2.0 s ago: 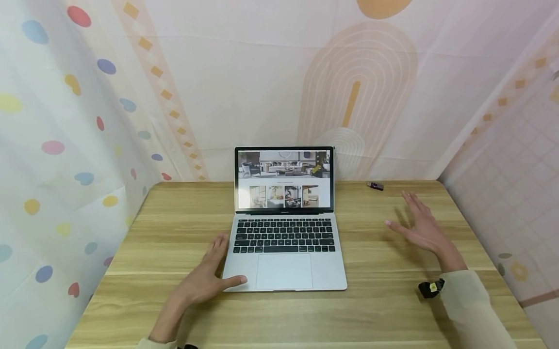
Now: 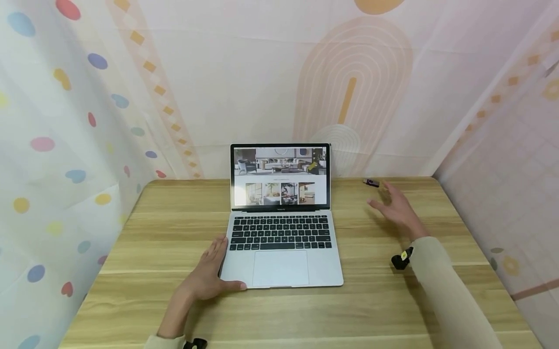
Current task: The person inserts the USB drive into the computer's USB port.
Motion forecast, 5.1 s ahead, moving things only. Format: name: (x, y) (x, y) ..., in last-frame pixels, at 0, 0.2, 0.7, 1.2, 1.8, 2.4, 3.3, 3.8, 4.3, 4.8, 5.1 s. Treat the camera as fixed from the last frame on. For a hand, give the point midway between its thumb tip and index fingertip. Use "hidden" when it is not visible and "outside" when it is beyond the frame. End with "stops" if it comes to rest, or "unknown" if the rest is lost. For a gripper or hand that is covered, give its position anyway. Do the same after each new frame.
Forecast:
small dark USB drive: (371, 182) (371, 182) (371, 182) (371, 182) (371, 183) (369, 187) (369, 192) (368, 195) (365, 201) (360, 206) (356, 210)
right hand: (361, 189) (358, 188) (359, 182) (358, 180) (354, 182) (352, 187) (350, 193) (352, 195) (350, 200) (344, 205) (342, 208)

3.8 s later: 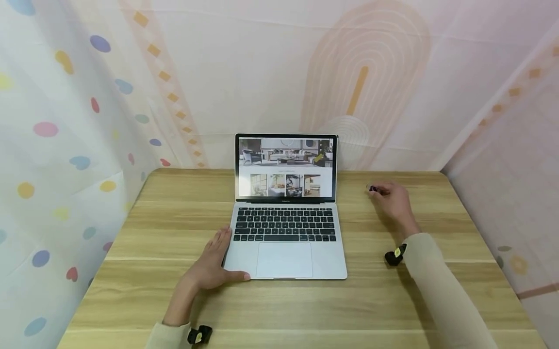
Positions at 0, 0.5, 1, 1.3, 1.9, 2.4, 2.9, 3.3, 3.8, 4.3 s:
small dark USB drive: (375, 189) (371, 194) (366, 200) (362, 203) (357, 209) (352, 213) (349, 214) (348, 216) stops
right hand: (358, 188) (356, 193) (350, 199) (348, 202) (340, 209) (335, 213) (332, 215) stops

